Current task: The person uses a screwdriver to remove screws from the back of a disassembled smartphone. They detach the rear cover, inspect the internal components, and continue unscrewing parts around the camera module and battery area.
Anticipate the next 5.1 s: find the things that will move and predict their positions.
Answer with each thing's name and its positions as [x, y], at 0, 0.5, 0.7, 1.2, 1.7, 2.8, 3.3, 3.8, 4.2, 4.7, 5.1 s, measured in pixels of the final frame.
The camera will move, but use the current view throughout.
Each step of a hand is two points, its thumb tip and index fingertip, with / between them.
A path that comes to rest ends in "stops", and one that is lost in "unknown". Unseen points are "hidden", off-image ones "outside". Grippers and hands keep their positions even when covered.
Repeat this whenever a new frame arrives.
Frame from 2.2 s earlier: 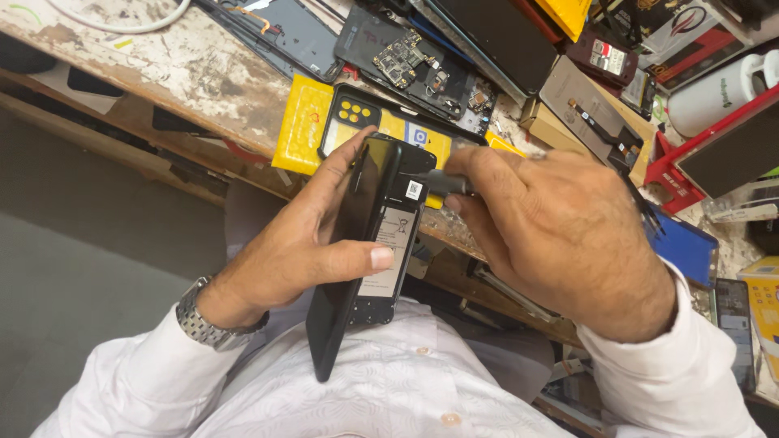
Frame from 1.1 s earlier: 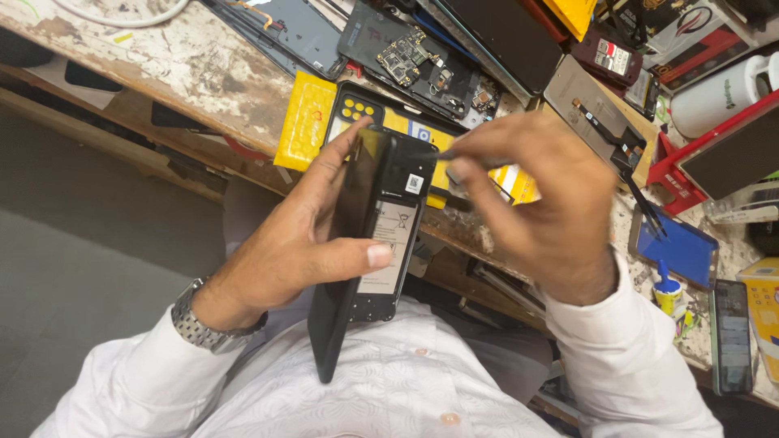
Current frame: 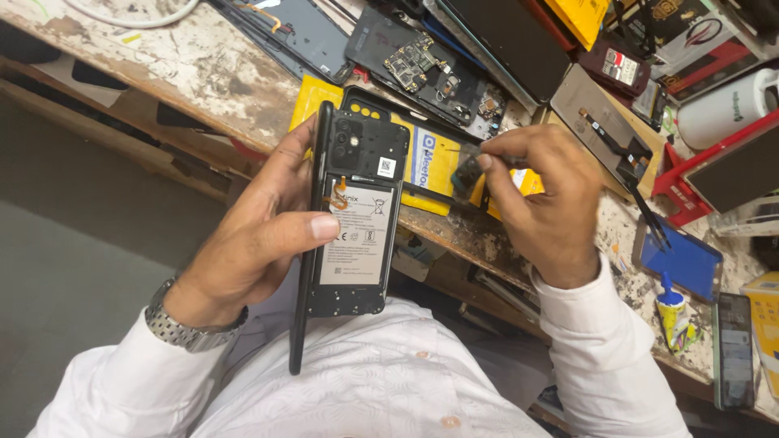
opened black smartphone with rear cover: [353, 219] [353, 220] [355, 231] [368, 242] [370, 242] [374, 242] [367, 233] [348, 222] stops
silver precision screwdriver: [502, 159] [501, 146] [481, 152] [432, 162] [434, 160] [443, 157] [471, 149] [486, 176] [490, 182] [494, 190] [543, 136]
left hand: [328, 226]/[335, 118] [324, 224]/[342, 122] [325, 222]/[352, 134] [344, 238]/[374, 141] [347, 239]/[373, 140] [363, 243]/[378, 140] [347, 229]/[364, 135] [312, 211]/[336, 127] [314, 214]/[339, 133] stops
right hand: [485, 155]/[487, 149] [495, 149]/[502, 133] [484, 164]/[489, 149] [436, 169]/[436, 154] [440, 163]/[439, 149] [445, 158]/[441, 145] [480, 152]/[478, 138] [478, 185]/[482, 167] [471, 200]/[438, 170] [484, 197]/[472, 177] [535, 145]/[525, 118]

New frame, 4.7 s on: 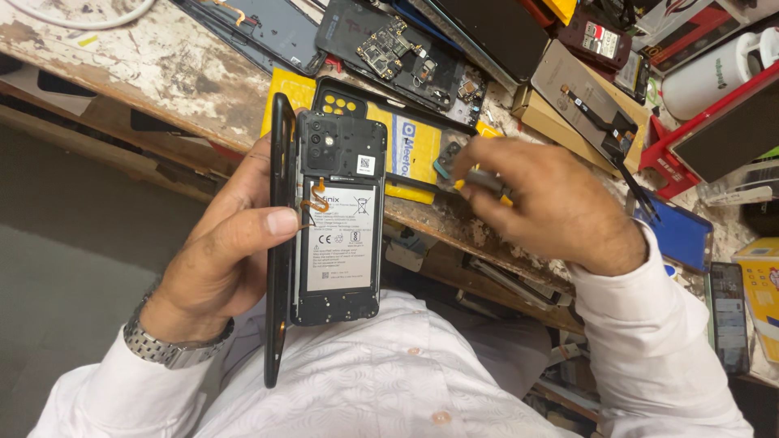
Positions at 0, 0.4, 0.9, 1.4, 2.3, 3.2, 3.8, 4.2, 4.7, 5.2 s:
opened black smartphone with rear cover: [335, 220] [337, 221] [340, 223] [339, 224] [334, 231] [364, 250] [361, 252] [358, 251] [360, 253] [363, 256]
silver precision screwdriver: [482, 180] [528, 122] [499, 128] [485, 140] [480, 146] [436, 163] [431, 164] [425, 168] [406, 185] [415, 182]
left hand: [296, 212]/[319, 128] [296, 216]/[322, 132] [303, 219]/[327, 135] [301, 224]/[324, 134] [303, 229]/[327, 137] [340, 231]/[366, 152] [340, 236]/[371, 150] [354, 250]/[369, 148] [362, 259]/[367, 150] [361, 261]/[370, 150]
right hand: [472, 188]/[459, 168] [521, 132]/[510, 105] [494, 131]/[502, 117] [476, 141]/[485, 127] [475, 146]/[485, 135] [436, 166]/[452, 147] [434, 167]/[446, 148] [422, 169]/[434, 151] [400, 195]/[425, 171] [408, 197]/[425, 165]

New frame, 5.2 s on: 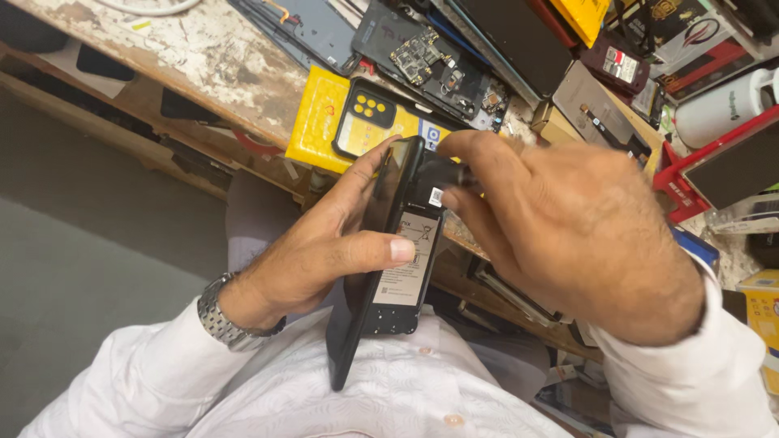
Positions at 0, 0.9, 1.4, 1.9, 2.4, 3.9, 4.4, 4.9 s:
opened black smartphone with rear cover: [396, 247] [395, 244] [361, 211] [365, 209] [371, 213] [392, 238] stops
silver precision screwdriver: [460, 178] [520, 155] [547, 144] [506, 143] [512, 138] [484, 156] [488, 159] [486, 167]
left hand: [400, 251]/[407, 144] [399, 249]/[399, 142] [324, 202]/[350, 117] [333, 200]/[352, 115] [341, 208]/[360, 119] [390, 242]/[396, 138] [372, 224]/[396, 146] [370, 216]/[402, 148]
right hand: [451, 191]/[473, 162] [437, 194]/[460, 164] [534, 138]/[545, 129] [498, 143]/[510, 137] [501, 139]/[511, 126] [479, 162]/[487, 143] [486, 165]/[497, 147] [485, 177]/[496, 157]

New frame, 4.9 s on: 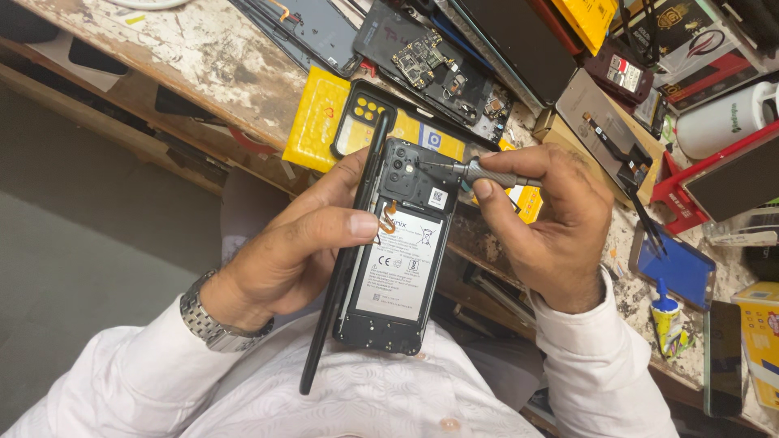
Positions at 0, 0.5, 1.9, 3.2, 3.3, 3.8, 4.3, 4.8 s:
opened black smartphone with rear cover: [394, 246] [394, 243] [401, 237] [398, 232] [398, 231] [408, 247] stops
silver precision screwdriver: [484, 175] [529, 166] [522, 191] [518, 187] [519, 186] [510, 176] [505, 166] [504, 165]
left hand: [369, 222]/[401, 154] [371, 238]/[402, 151] [368, 214]/[409, 147] [376, 218]/[396, 141] [378, 217]/[396, 140] [395, 244]/[412, 151] [402, 261]/[420, 157] [397, 259]/[416, 155]
right hand: [484, 185]/[494, 165] [532, 169]/[539, 154] [524, 198]/[534, 180] [512, 192]/[521, 174] [513, 191]/[522, 175] [531, 170]/[524, 165] [525, 158]/[516, 156] [525, 157]/[516, 157]

